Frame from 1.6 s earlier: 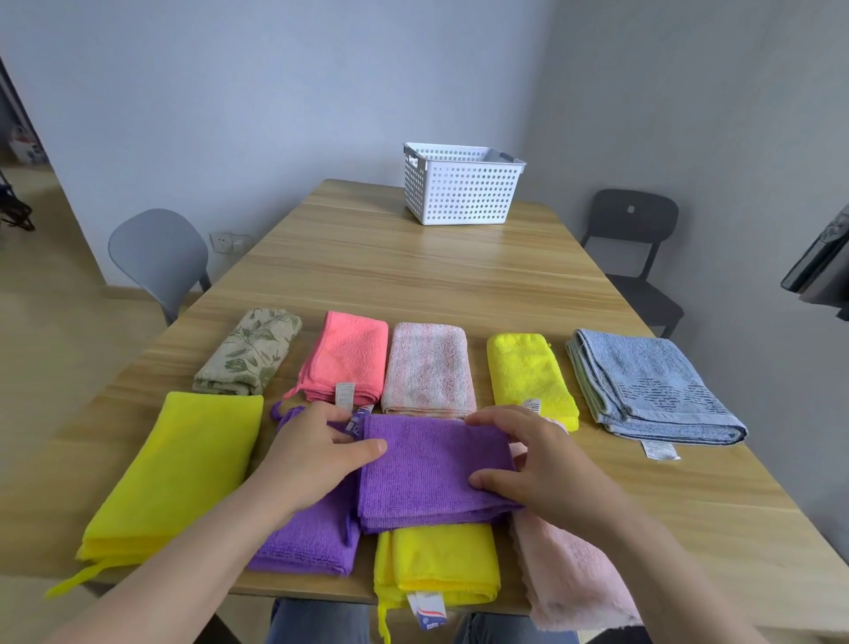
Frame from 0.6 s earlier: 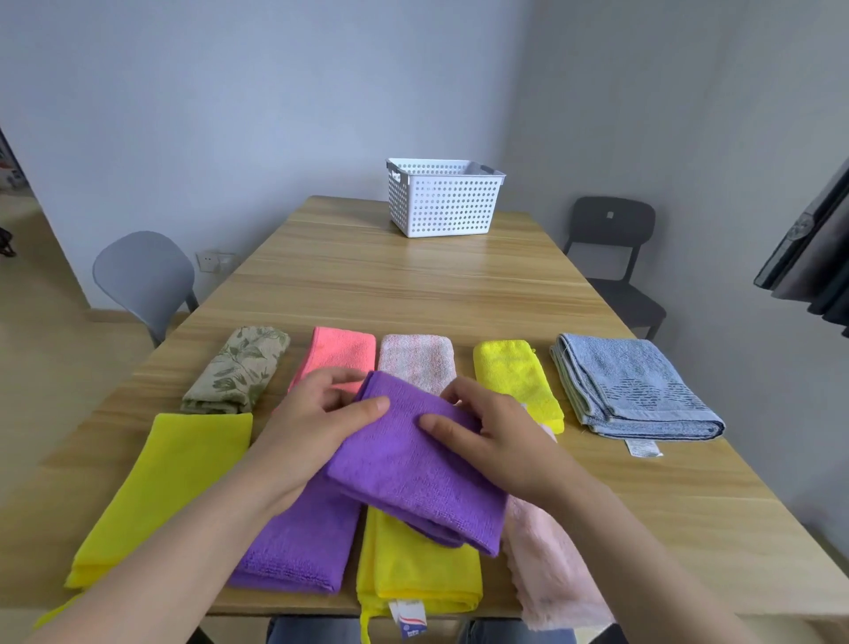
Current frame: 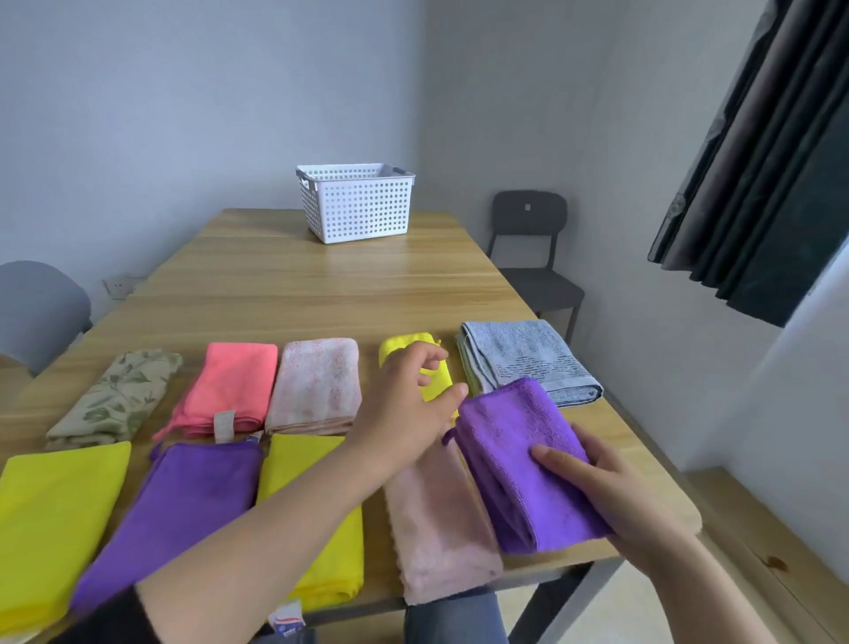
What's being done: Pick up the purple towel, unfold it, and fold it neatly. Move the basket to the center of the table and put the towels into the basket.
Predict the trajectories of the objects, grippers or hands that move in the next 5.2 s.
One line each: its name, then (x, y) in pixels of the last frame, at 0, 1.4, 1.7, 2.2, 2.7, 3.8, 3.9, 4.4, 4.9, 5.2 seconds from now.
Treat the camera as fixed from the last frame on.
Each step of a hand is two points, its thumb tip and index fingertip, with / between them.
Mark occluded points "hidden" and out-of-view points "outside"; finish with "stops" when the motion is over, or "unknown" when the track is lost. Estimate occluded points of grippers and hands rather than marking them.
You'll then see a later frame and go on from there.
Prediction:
purple towel: (528, 465) (504, 481) (526, 464) stops
left hand: (465, 384)/(449, 355) (468, 427)/(468, 424) (474, 412)/(481, 395) (752, 281)/(763, 262) (814, 247)/(824, 234) (629, 163)/(631, 157) (610, 162)/(613, 155) (511, 138)/(513, 136) (440, 138)/(439, 134) (411, 140)/(410, 137)
right hand: (532, 453)/(522, 437) (488, 467)/(497, 442) (540, 410)/(538, 404) outside outside (662, 151)/(652, 148) (641, 152)/(631, 150) (531, 130)/(523, 131) (451, 131)/(443, 133) (415, 136)/(408, 142)

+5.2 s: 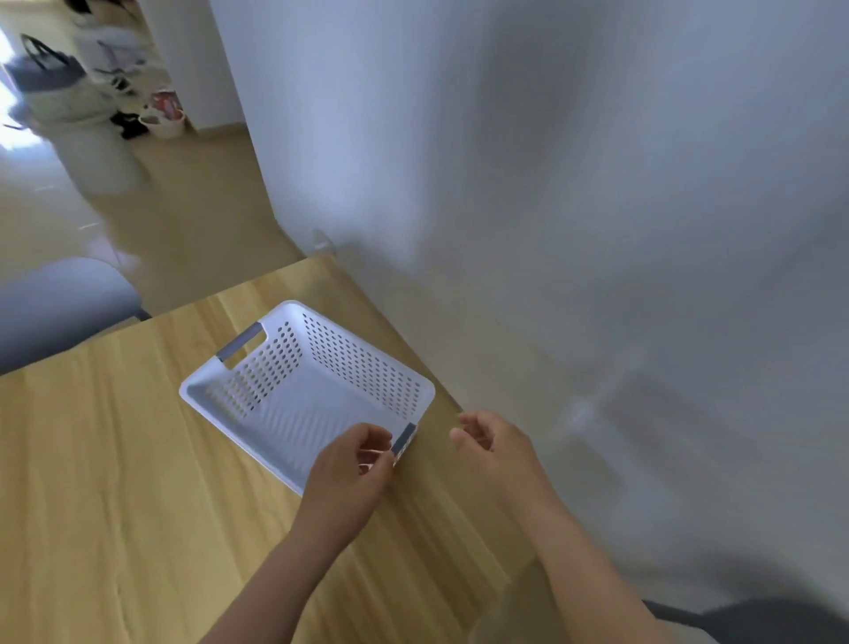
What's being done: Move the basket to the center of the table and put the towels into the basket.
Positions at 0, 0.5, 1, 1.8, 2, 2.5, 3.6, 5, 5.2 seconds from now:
white plastic basket: (308, 396) (314, 410) (389, 464) (352, 478) (303, 525) outside outside outside outside
left hand: (389, 451)/(395, 443) (339, 424)/(345, 415) (321, 434)/(310, 410) (207, 501)/(206, 503) (120, 599)/(117, 601) outside outside outside outside
right hand: (453, 428)/(454, 413) (394, 432)/(399, 441) (471, 375)/(464, 385) (429, 380)/(430, 403) (373, 403)/(379, 430) (193, 567)/(201, 597) (49, 567)/(51, 596) outside outside

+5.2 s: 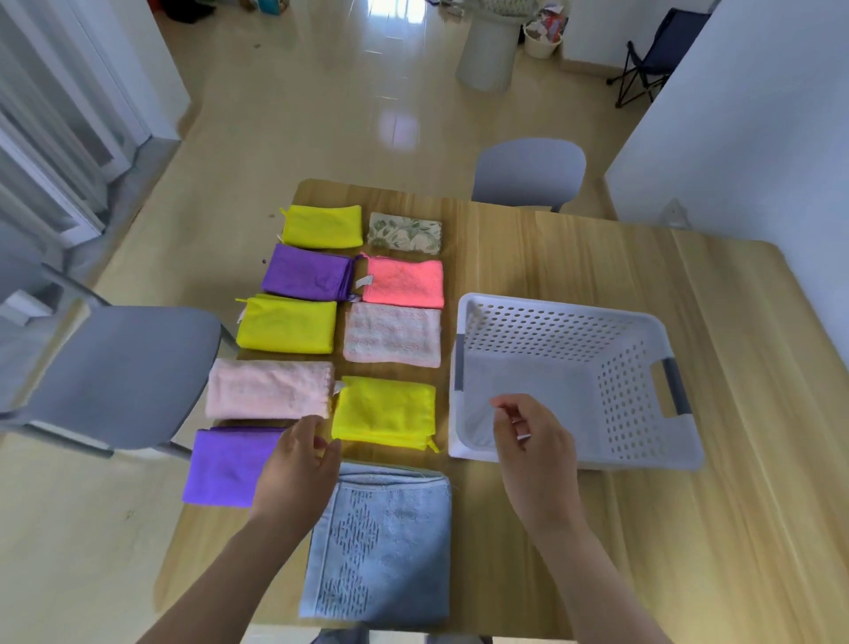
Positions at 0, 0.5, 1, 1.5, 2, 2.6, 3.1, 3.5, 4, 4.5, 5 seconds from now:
blue-grey patterned towel: (379, 544) (379, 544) (381, 546) (408, 557) (453, 573) (501, 566) (542, 540) (602, 438) (557, 360) (512, 380) (503, 403)
small yellow towel: (385, 413) (385, 413) (385, 413) (385, 413) (394, 406) (375, 483) (383, 450) (408, 393) (434, 368) (433, 374) (439, 376)
left hand: (333, 438)/(325, 435) (302, 481)/(295, 462) (299, 486)/(295, 474) (352, 439)/(349, 423) (403, 405)/(409, 371) (399, 482)/(381, 454) (423, 448)/(399, 400) (445, 384)/(420, 350) (476, 341)/(437, 328) (477, 344)/(428, 337) (482, 345)/(434, 341)
right hand: (501, 410)/(491, 403) (385, 495)/(394, 461) (376, 519)/(393, 460) (424, 523)/(443, 511) (476, 540)/(486, 532) (504, 543)/(522, 535) (542, 514)/(561, 502) (606, 408)/(624, 396) (574, 330)/(577, 336) (527, 364)/(529, 365) (529, 395)/(533, 397)

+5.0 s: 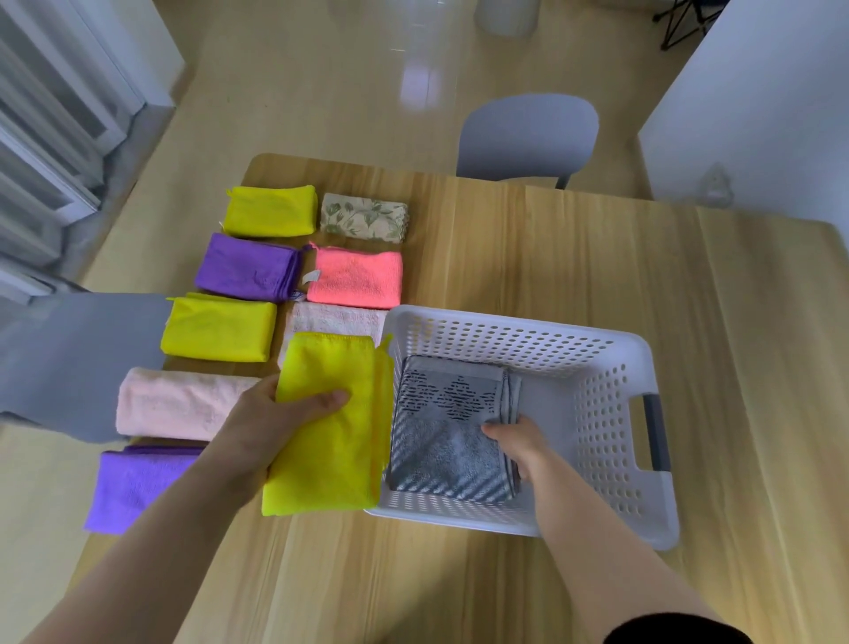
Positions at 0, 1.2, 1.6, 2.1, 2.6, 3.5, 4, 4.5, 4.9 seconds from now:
small yellow towel: (329, 422) (568, 445) (553, 452) (552, 446) (558, 447) (552, 435) stops
left hand: (352, 402)/(338, 372) (586, 431)/(574, 421) (569, 437)/(544, 424) (537, 420)/(537, 418) (551, 417)/(538, 409) (573, 468)/(567, 395) (465, 415)/(481, 401) (141, 469)/(158, 462) (126, 478)/(136, 449)
right hand: (482, 421)/(491, 420) (722, 462)/(715, 445) (699, 472)/(696, 455) (686, 470)/(682, 453) (694, 469)/(691, 453) (701, 461)/(698, 444) (574, 393)/(577, 379) (220, 461)/(220, 440) (208, 434)/(210, 420)

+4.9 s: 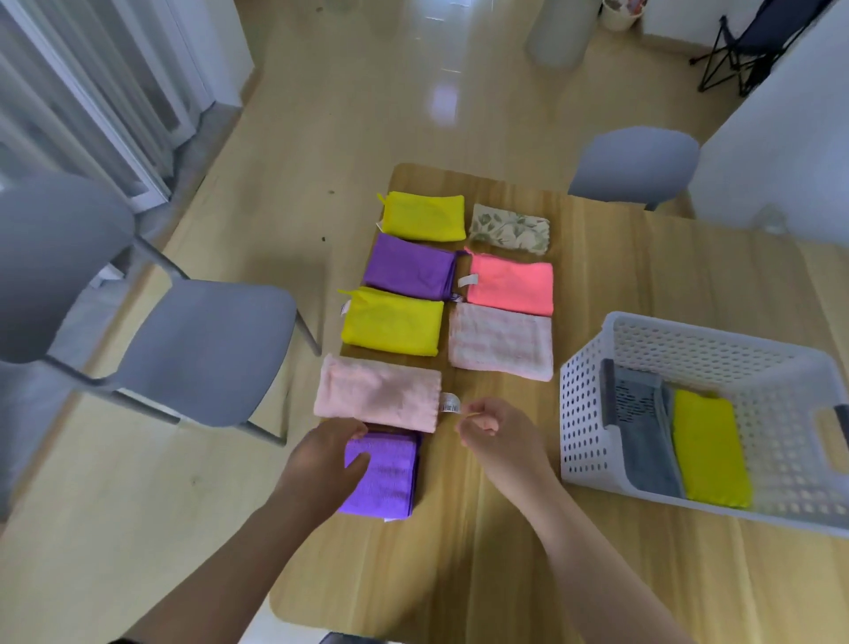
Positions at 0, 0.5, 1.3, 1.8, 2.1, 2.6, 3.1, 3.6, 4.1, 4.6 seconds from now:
purple towel: (371, 475) (372, 481) (365, 504) (362, 511) (367, 505) (455, 490) (654, 501) (592, 432) (571, 410) (571, 413)
pale pink fluffy towel: (378, 393) (370, 395) (400, 414) (435, 435) (469, 452) (581, 475) (787, 495) (706, 426) (639, 417) (601, 425)
left hand: (363, 454)/(364, 429) (366, 450)/(357, 428) (359, 466)/(345, 467) (360, 486)/(340, 491) (365, 483)/(343, 490) (463, 474)/(445, 471) (707, 500)/(645, 480) (607, 404)/(577, 414) (577, 382)/(557, 398) (580, 387)/(549, 404)
right hand: (464, 417)/(458, 405) (398, 393)/(395, 368) (404, 421)/(425, 407) (431, 435)/(452, 421) (466, 454)/(484, 443) (601, 488)/(620, 478) (841, 508)/outside (741, 415)/(742, 430) (669, 410)/(662, 414) (626, 428)/(611, 423)

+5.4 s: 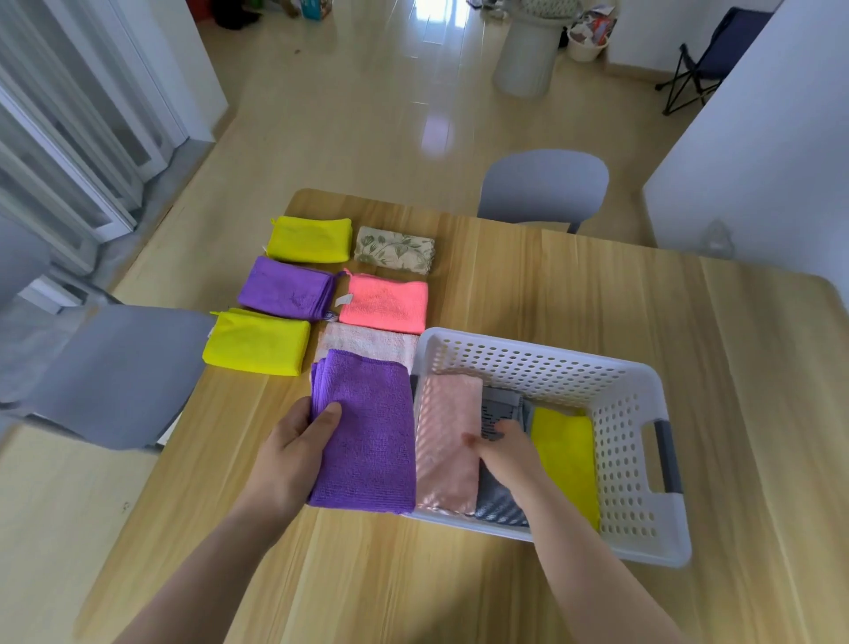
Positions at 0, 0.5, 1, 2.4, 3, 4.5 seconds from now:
purple towel: (363, 433) (494, 448) (546, 447) (507, 453) stops
left hand: (339, 404)/(343, 417) (485, 415)/(493, 417) (480, 444)/(478, 424) (475, 448)/(471, 434) (486, 430)/(489, 417) (339, 298)/(343, 292)
right hand: (462, 431)/(481, 433) (532, 418)/(517, 439) (568, 411)/(559, 416) (485, 472)/(503, 449) (544, 443)/(543, 430) (398, 269)/(405, 264)

